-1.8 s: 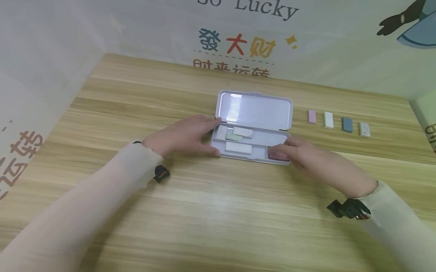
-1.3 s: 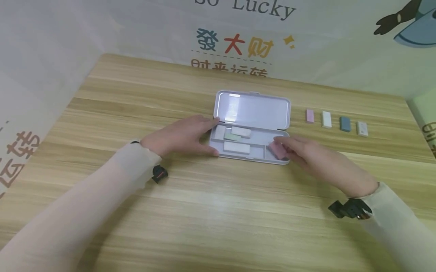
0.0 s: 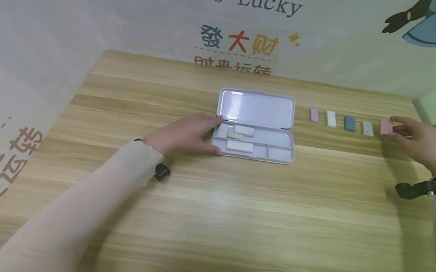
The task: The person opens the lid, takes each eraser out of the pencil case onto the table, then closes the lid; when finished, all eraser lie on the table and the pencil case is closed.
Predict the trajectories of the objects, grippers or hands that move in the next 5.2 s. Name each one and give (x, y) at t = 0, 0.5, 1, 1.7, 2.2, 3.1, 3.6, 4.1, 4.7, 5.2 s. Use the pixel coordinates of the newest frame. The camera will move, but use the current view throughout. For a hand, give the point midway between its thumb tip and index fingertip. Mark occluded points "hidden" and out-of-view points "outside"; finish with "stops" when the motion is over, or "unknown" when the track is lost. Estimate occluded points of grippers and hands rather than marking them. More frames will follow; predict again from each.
medium white eraser: (245, 130) (245, 130) (245, 130) (245, 130) (245, 130) (245, 130) (245, 132) (245, 132) (246, 131) (257, 130)
right hand: (372, 126) (374, 131) (374, 131) (350, 119) (284, 129) (243, 136) (238, 132) (235, 133) (240, 131) (251, 130)

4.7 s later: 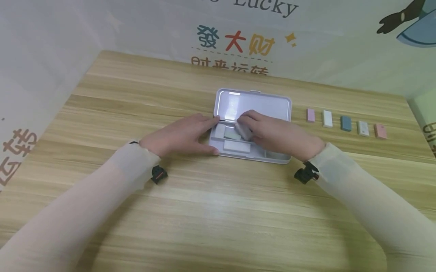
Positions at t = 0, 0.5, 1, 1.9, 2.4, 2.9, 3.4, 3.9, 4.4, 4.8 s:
medium white eraser: (243, 131) (253, 130) (290, 129) (315, 141) stops
right hand: (237, 131) (248, 130) (280, 132) (303, 143) (303, 142) (301, 141) (273, 140) (245, 150) (239, 148) (238, 149)

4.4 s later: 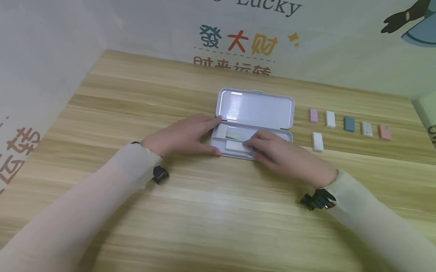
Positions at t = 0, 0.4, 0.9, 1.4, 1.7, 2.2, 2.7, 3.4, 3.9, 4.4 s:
long white eraser: (238, 147) (237, 148) (236, 149) (237, 150) (237, 152) (237, 151) (247, 143) (291, 138) (330, 137) (339, 146)
right hand: (241, 148) (240, 149) (236, 149) (234, 149) (231, 150) (234, 147) (241, 139) (283, 136) (320, 138) (328, 147)

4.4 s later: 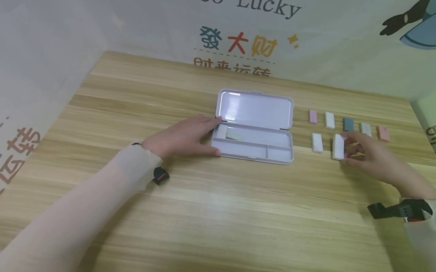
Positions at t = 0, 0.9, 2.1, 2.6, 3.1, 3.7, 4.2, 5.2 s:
pale green eraser: (234, 136) (234, 136) (234, 136) (234, 136) (234, 136) (236, 136) (237, 137) (251, 129)
right hand: (327, 148) (328, 147) (260, 134) (234, 138) (229, 137) (231, 137) (230, 136) (246, 128)

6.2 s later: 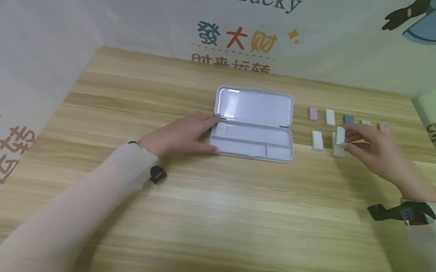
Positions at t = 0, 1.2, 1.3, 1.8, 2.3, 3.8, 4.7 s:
pale green eraser: (340, 136) (357, 148) stops
right hand: (328, 137) (343, 146) (343, 146) (344, 145) (337, 132) (220, 131) (217, 128)

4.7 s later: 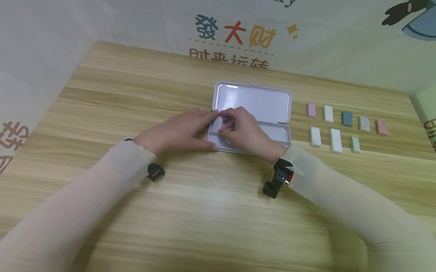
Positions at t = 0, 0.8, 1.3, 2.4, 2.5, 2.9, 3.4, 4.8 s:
squarish white eraser: (218, 125) (222, 122) (245, 123) (348, 133) (359, 137) (374, 146) (375, 151) hidden
right hand: (215, 125) (221, 124) (243, 124) (337, 135) (348, 139) (360, 145) (360, 151) (292, 106)

